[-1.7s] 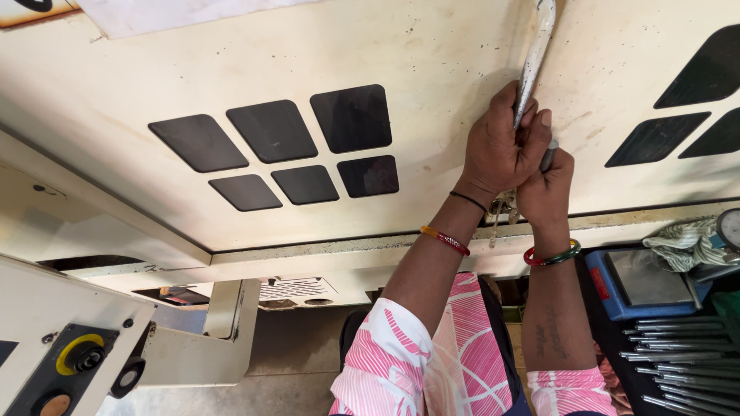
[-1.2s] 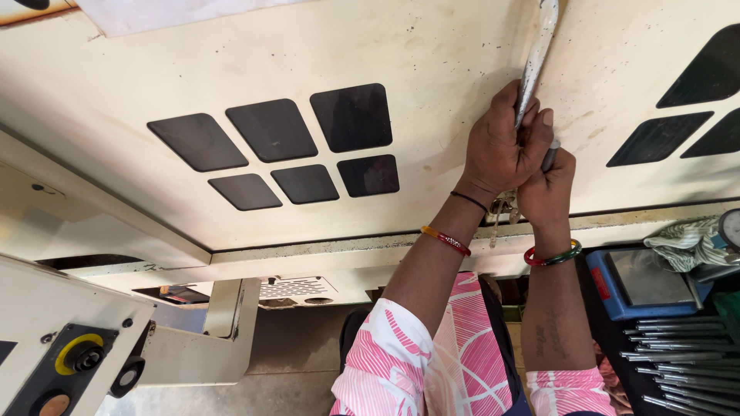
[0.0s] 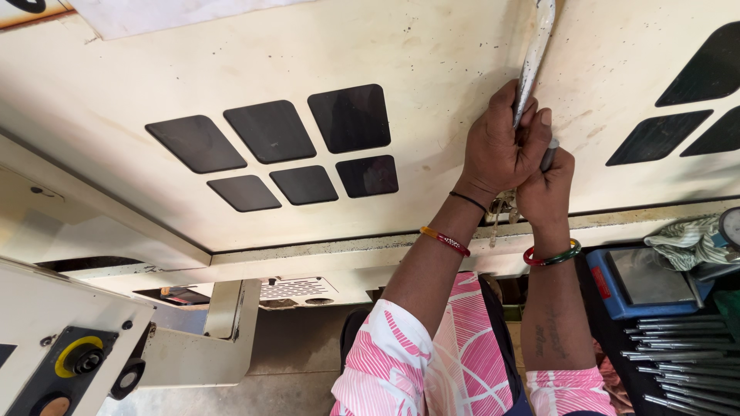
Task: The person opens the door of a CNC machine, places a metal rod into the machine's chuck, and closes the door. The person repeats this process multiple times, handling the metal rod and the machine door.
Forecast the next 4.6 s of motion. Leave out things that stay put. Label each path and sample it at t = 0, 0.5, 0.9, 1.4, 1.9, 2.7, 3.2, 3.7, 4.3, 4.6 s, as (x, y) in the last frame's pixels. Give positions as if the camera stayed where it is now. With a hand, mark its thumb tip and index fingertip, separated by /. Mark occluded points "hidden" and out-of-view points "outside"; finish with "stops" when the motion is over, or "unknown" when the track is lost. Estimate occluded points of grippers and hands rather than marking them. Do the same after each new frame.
cream sliding machine door with windows: (308, 126) (307, 126) (313, 125) (234, 112) (83, 95) outside outside outside outside outside
shiny metal rod: (549, 155) (550, 154) (552, 154) (552, 199) (371, 132) (337, 90) (320, 69) (302, 77) (280, 79) (275, 79)
shiny metal rod: hidden hidden hidden hidden (242, 62) (256, 86) (280, 79) (261, 82) (248, 104) (246, 104)
left hand: (545, 115)/(526, 81) (546, 114)/(526, 82) (547, 101)/(534, 106) (438, 101)/(431, 114) (245, 138)/(234, 129) (124, 164)/(105, 164) (108, 165)/(91, 166) (108, 168)/(88, 169) stops
right hand: (526, 142)/(516, 158) (526, 142)/(515, 159) (533, 144)/(520, 155) (534, 167)/(526, 169) (375, 120)/(397, 107) (283, 55)/(321, 69) (326, 61)/(347, 50) (305, 74)/(332, 64) (287, 96)/(302, 75) (284, 102)/(300, 75)

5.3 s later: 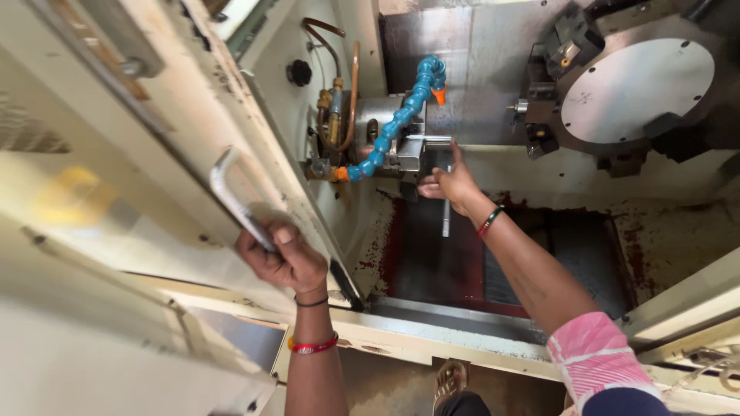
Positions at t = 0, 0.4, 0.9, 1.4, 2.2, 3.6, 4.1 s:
cream sliding machine door with windows: (191, 150) (218, 174) (266, 259) (337, 263) (490, 277) (585, 280) (582, 280)
shiny metal rod: (446, 202) (394, 294) hidden hidden hidden outside outside
left hand: (279, 229)/(260, 223) (269, 225)/(267, 221) (315, 242)/(320, 246) (470, 269)/(462, 271) outside outside outside
right hand: (436, 169)/(452, 143) (383, 258)/(382, 250) outside outside (663, 409)/(663, 389) outside outside

